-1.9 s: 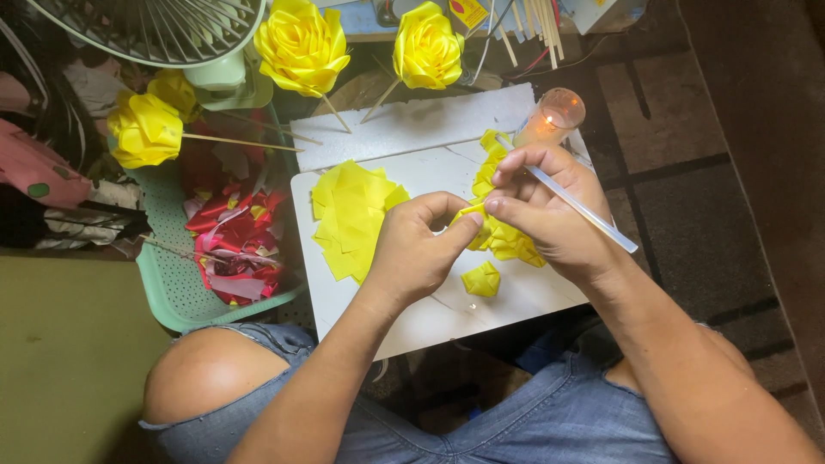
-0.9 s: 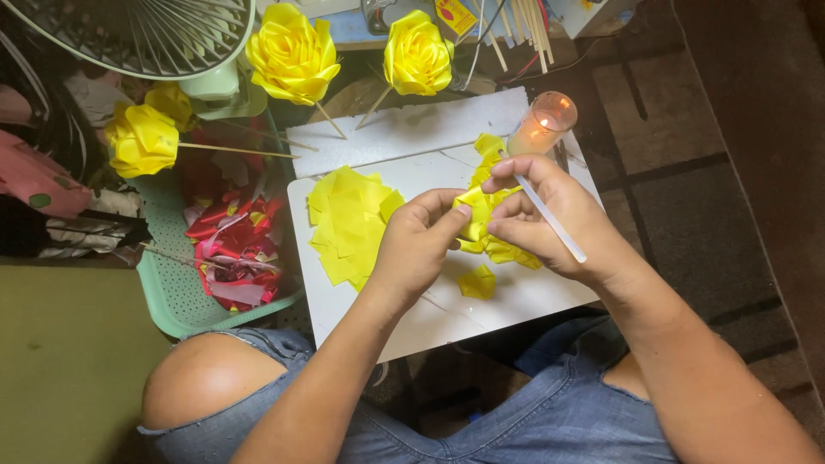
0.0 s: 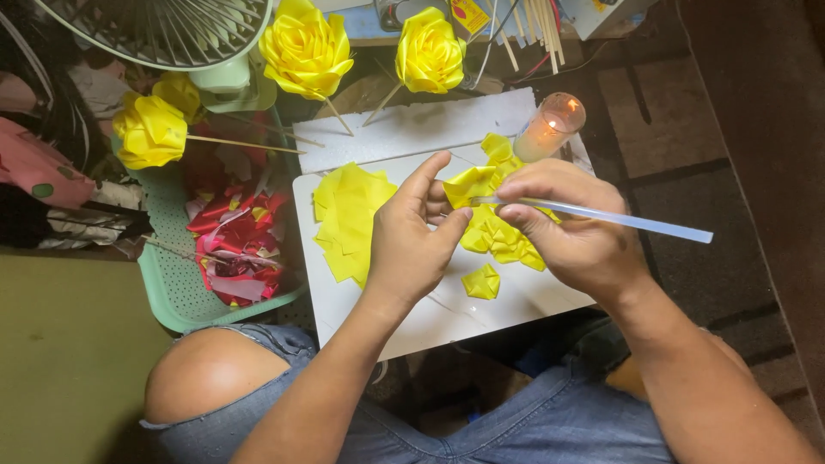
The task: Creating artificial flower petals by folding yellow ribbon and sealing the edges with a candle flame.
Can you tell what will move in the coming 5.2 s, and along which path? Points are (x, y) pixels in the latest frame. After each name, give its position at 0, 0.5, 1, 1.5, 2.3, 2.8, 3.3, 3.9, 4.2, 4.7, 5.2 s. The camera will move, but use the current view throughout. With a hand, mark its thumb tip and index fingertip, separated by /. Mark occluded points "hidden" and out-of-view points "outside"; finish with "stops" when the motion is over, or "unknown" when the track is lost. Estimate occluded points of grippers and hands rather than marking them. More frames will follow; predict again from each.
translucent hot glue stick: (592, 215) (567, 228) (563, 230) (607, 204) (579, 202) (582, 207) (594, 199) (586, 203) (586, 197) (569, 207) (580, 203)
folded yellow ribbon petal: (469, 189) (470, 190) (470, 187) (464, 195) (475, 201) (476, 197) (484, 185) (486, 193) (474, 208) (480, 214) (485, 211)
left hand: (457, 215)/(440, 158) (463, 216)/(446, 162) (456, 212)/(442, 165) (455, 212)/(446, 176) (485, 229)/(466, 180) (476, 214)/(463, 175) (427, 182)/(455, 157) (462, 197)/(469, 181) (455, 190)/(460, 186) (456, 180)/(486, 201) (440, 178)/(482, 191)
right hand: (505, 205)/(497, 197) (497, 203)/(483, 200) (492, 206)/(479, 202) (509, 202)/(503, 198) (499, 190)/(517, 144) (505, 187)/(522, 145) (521, 182)/(546, 140) (505, 197)/(519, 153) (519, 177)/(513, 153) (496, 200)/(497, 175) (507, 192)/(505, 172)

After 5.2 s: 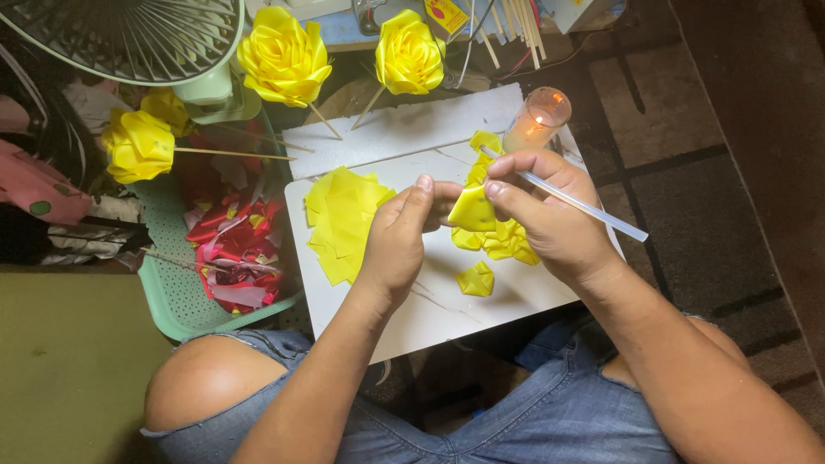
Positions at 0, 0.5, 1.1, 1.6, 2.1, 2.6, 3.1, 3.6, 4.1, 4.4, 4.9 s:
translucent hot glue stick: (565, 197) (602, 171) (624, 148) (587, 171) (586, 163) (643, 103) (619, 112) (635, 108) (581, 211) (552, 233) (546, 235)
left hand: (424, 179)/(467, 189) (317, 138)/(353, 145) (379, 218)/(397, 214) (432, 209)/(428, 191) (415, 198)/(398, 167) (415, 223)/(434, 228) (447, 223)/(447, 186) (446, 217)/(443, 179) (441, 216)/(431, 172) stops
right hand: (492, 190)/(489, 169) (552, 163)/(543, 139) (549, 147)/(532, 152) (530, 154)/(508, 152) (541, 135)/(516, 123) (582, 93)/(599, 94) (579, 111)/(582, 101) (583, 103)/(592, 97) (495, 224)/(495, 219) (467, 249)/(470, 244) (466, 244)/(469, 241)

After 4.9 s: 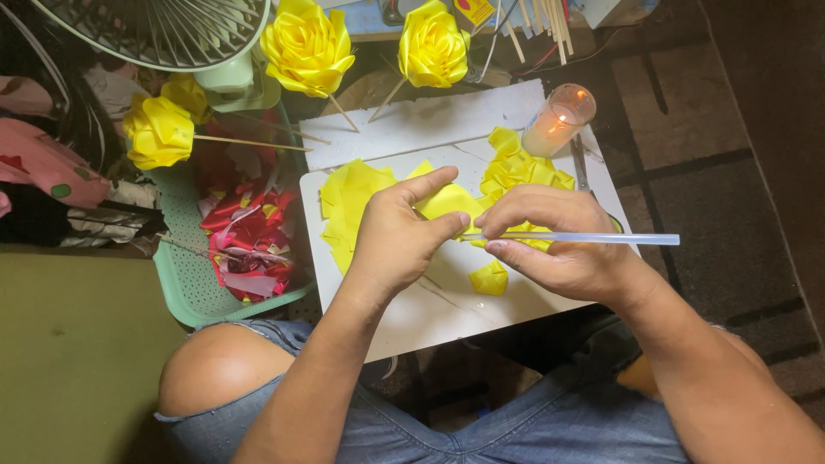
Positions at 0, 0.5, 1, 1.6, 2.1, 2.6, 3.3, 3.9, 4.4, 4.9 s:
translucent hot glue stick: (570, 237) (564, 241) (567, 248) (551, 219) (563, 211) (566, 208) (562, 210) (556, 209) (563, 203) (633, 206)
yellow ribbon square: (447, 202) (446, 203) (443, 201) (449, 193) (458, 187) (456, 185) (453, 177) (469, 201) (477, 192) (461, 187)
left hand: (463, 217)/(454, 172) (463, 220)/(445, 171) (448, 201)/(438, 168) (446, 190)/(454, 166) (451, 186)/(462, 159) (466, 207)/(464, 155) (455, 203)/(415, 114) (471, 216)/(396, 123) (462, 207)/(437, 150) (449, 198)/(450, 181)
right hand: (486, 243)/(488, 240) (493, 247)/(476, 248) (492, 232)/(492, 222) (469, 215)/(495, 189) (482, 209)/(511, 178) (486, 204)/(518, 171) (486, 202)/(516, 173) (484, 207)/(517, 165) (496, 194)/(524, 157) (555, 175)/(544, 155)

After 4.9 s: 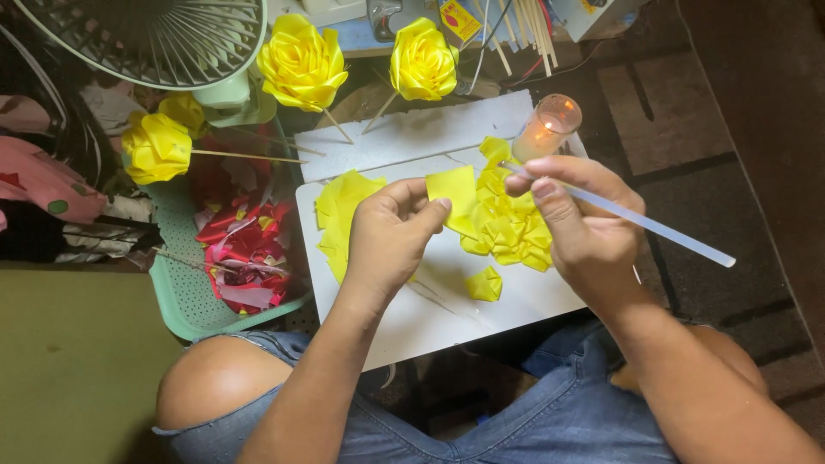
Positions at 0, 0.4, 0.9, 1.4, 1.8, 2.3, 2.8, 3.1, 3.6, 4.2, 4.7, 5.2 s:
translucent hot glue stick: (616, 210) (564, 223) (554, 223) (624, 189) (565, 204) (563, 221) (542, 240) (546, 201) (550, 207) (560, 205) (555, 206) (552, 206)
yellow ribbon square: (452, 195) (467, 213) (468, 220) (460, 218) (465, 235) (459, 231) (459, 233) (467, 247) (466, 236) stops
left hand: (441, 206)/(441, 189) (460, 217)/(462, 198) (463, 219)/(463, 200) (441, 213)/(447, 203) (448, 221)/(455, 218) (441, 220)/(449, 214) (442, 219)/(449, 212) (453, 225)/(461, 218) (451, 227)/(460, 208) (443, 226)/(461, 214) (458, 222)/(470, 208) (457, 210)/(465, 207)
right hand: (541, 182)/(531, 163) (490, 205)/(488, 191) (480, 205)/(475, 188) (573, 165)/(554, 150) (510, 185)/(493, 154) (491, 207)/(473, 195) (482, 214)/(465, 213) (510, 166)/(495, 162) (483, 210)/(483, 175) (488, 211)/(488, 182) (483, 215)/(485, 185) (482, 217)/(480, 187)

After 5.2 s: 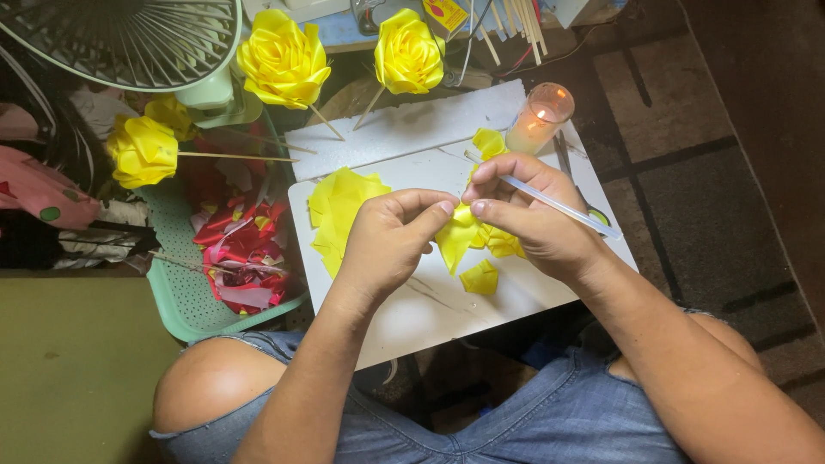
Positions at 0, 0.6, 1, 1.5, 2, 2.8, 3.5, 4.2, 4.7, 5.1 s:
translucent hot glue stick: (544, 197) (539, 203) (540, 203) (539, 207) (521, 209) (547, 193) (562, 181) (649, 102) (625, 102) (619, 104)
yellow ribbon square: (458, 235) (457, 237) (460, 239) (455, 239) (460, 234) (467, 223) (463, 218) (449, 210) (449, 197) (448, 200)
left hand: (447, 205)/(456, 202) (436, 200)/(451, 205) (452, 213)/(457, 223) (450, 209)/(456, 221) (451, 207)/(458, 220) (452, 205)/(460, 204) (444, 195)/(455, 197) (430, 198)/(447, 188) (444, 202)/(444, 176) (442, 201)/(441, 178)
right hand: (474, 211)/(471, 180) (471, 214)/(472, 185) (472, 214)/(472, 186) (472, 217)/(470, 188) (469, 226)/(466, 181) (481, 218)/(484, 167) (496, 186)/(499, 140) (598, 93)/(616, 85) (584, 109)/(589, 100) (579, 113)/(583, 103)

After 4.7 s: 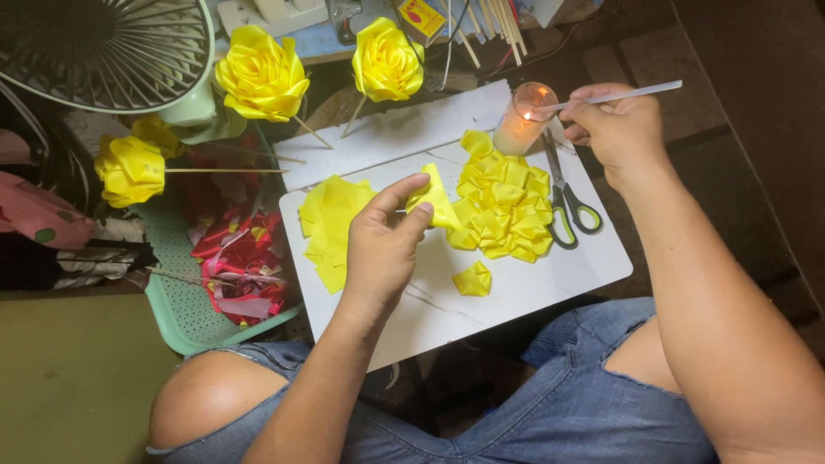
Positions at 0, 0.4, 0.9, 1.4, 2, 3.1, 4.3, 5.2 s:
translucent hot glue stick: (607, 98) (602, 100) (611, 91) (629, 80) (556, 166) (532, 190) (567, 166) (540, 178)
yellow ribbon square: (434, 201) (434, 204) (434, 201) (437, 198) (434, 197) (437, 203) (441, 205) (466, 238)
left hand: (429, 206)/(429, 180) (428, 206)/(426, 182) (425, 213)/(417, 184) (426, 205)/(420, 177) (422, 202)/(410, 170) (423, 207)/(412, 174) (429, 205)/(425, 176) (446, 216)/(453, 200)
right hand: (567, 106)/(571, 98) (563, 111)/(566, 100) (574, 94)/(574, 93) (596, 72)/(592, 73) (485, 188)/(489, 173) (467, 193)/(463, 182) (511, 152)/(500, 144) (482, 191)/(473, 174)

